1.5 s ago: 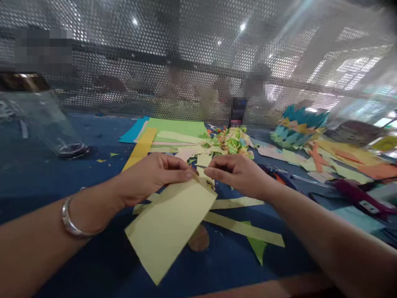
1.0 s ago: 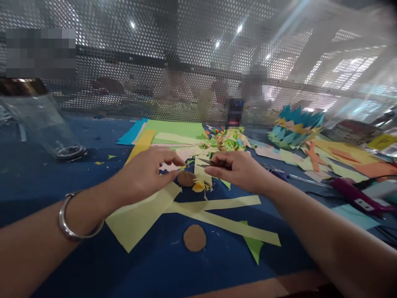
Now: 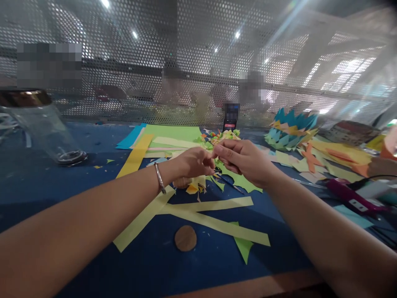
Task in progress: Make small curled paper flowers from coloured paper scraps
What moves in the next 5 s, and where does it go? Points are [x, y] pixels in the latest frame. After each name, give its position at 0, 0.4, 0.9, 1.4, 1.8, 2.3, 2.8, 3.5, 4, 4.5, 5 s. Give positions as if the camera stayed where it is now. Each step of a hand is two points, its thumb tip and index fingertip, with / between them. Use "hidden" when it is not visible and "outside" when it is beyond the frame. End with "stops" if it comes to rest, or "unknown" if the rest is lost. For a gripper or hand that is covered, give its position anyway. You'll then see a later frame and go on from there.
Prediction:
small pale paper petal: hidden hidden [192, 158] [192, 159] [193, 161] [196, 161] [197, 162] [201, 165] [201, 165] [199, 160] [198, 160]
left hand: [212, 175]/[211, 173] [209, 173]/[207, 175] [196, 160]/[191, 155] [196, 157]/[187, 157] [198, 158]/[190, 159] [200, 162]/[196, 166] [204, 165]/[198, 173] [209, 172]/[201, 178] [205, 175]/[202, 180] [197, 159]/[196, 166] [197, 164]/[196, 172]
right hand: [214, 146]/[215, 160] [214, 146]/[223, 160] [210, 176]/[223, 177] [201, 173]/[197, 167] [198, 173]/[193, 175] [200, 164]/[201, 164] [198, 164]/[201, 164] [201, 161]/[206, 156] [201, 160]/[205, 156] [204, 157]/[204, 154] [202, 160]/[202, 159]

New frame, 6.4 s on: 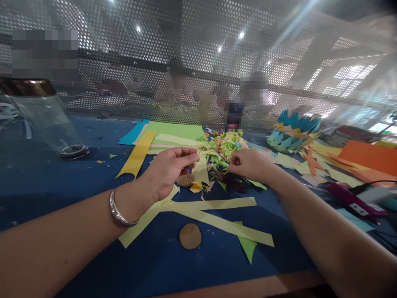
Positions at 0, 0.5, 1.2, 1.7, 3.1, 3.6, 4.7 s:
small pale paper petal: [200, 154] [200, 158] [200, 160] [203, 165] [204, 169] [203, 175] [204, 176]
thin blue curling stick: [223, 162] [206, 155] [209, 166] [211, 168] [210, 174] stops
left hand: [203, 157]/[200, 154] [204, 159]/[199, 161] [206, 150]/[199, 164] [209, 162]/[200, 172] [209, 177]/[207, 166] [209, 175]/[204, 176] [207, 180]/[205, 178]
right hand: [231, 167]/[236, 170] [222, 167]/[222, 167] [220, 173]/[218, 172] [222, 173]/[220, 174] [217, 178]/[219, 182] [214, 181]/[218, 186] [215, 180]/[219, 185]

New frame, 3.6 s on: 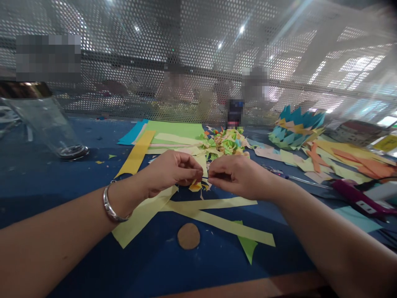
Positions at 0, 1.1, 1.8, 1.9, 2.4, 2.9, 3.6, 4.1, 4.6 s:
thin blue curling stick: [207, 177] [207, 176] [207, 176] [207, 175] [206, 179] [206, 177] [207, 175] [199, 167] [203, 162]
left hand: [206, 174]/[202, 175] [204, 179]/[203, 178] [206, 175]/[205, 178] [207, 175]/[206, 176] [201, 180]/[199, 187] [205, 178]/[201, 185] [203, 176]/[198, 184] [204, 159]/[194, 172] [205, 162]/[197, 175]
right hand: [212, 180]/[216, 185] [213, 180]/[218, 184] [213, 179]/[217, 184] [212, 179]/[216, 184] [212, 181]/[215, 185] [212, 180]/[216, 185] [213, 178]/[217, 183] [204, 175]/[199, 168] [206, 174]/[203, 175]

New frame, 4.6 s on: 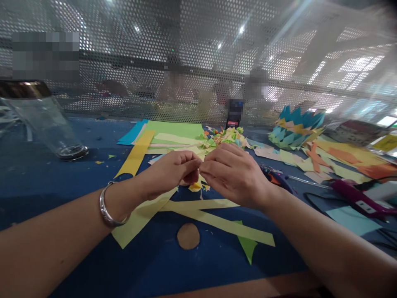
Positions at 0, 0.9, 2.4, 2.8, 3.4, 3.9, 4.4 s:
thin blue curling stick: [202, 161] [209, 152] [211, 159] [210, 161] [209, 164] [209, 166] [209, 169]
left hand: [205, 161]/[196, 175] [198, 155]/[195, 164] [205, 166]/[199, 170] [202, 158]/[201, 171] [201, 171]/[196, 173] [203, 173]/[203, 177] [201, 178]/[200, 182]
right hand: [206, 173]/[203, 174] [218, 147]/[222, 151] [215, 154]/[226, 160] [214, 156]/[222, 161] [212, 161]/[218, 163] [210, 161]/[218, 165] [210, 166]/[217, 168]

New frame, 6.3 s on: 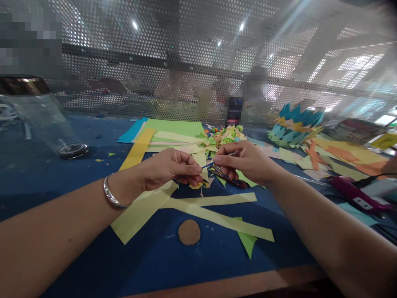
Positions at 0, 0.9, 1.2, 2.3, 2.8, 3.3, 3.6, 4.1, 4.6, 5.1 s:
small pale paper petal: hidden [196, 156] [194, 156] [192, 150] [189, 149] hidden hidden hidden hidden hidden
thin blue curling stick: [210, 164] [212, 151] [215, 149] [215, 145] [215, 143] [221, 153] [217, 155] [212, 165] [208, 165] [208, 163]
small yellow paper petal: [195, 185] [195, 185] [195, 185] [195, 185] [195, 185] [195, 185] [195, 185] [195, 185] [197, 184] [200, 165]
left hand: [206, 170]/[198, 175] [200, 161]/[194, 159] [198, 159]/[192, 158] [191, 147]/[189, 149] [188, 145]/[187, 151] [199, 167]/[196, 171] [192, 170]/[190, 167] [181, 171]/[177, 170] [194, 178]/[197, 174] [205, 159]/[196, 160]
right hand: [212, 161]/[220, 167] [220, 145]/[224, 155] [225, 142]/[228, 153] [228, 136]/[230, 151] [230, 134]/[233, 148] [222, 150]/[231, 158] [220, 157]/[229, 162] [221, 163]/[232, 168] [215, 166]/[221, 170] [210, 161]/[216, 167]

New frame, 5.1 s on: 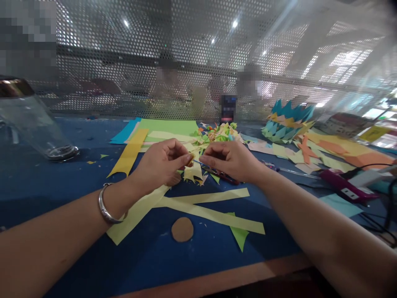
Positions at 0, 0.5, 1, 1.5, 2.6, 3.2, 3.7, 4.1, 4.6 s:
left hand: [196, 157]/[187, 158] [196, 159]/[186, 159] [198, 162]/[190, 162] [195, 159]/[187, 159] [197, 161]/[187, 163] [195, 161]/[186, 163] [198, 163]/[191, 164] [197, 162]/[191, 163] [199, 165]/[192, 164]

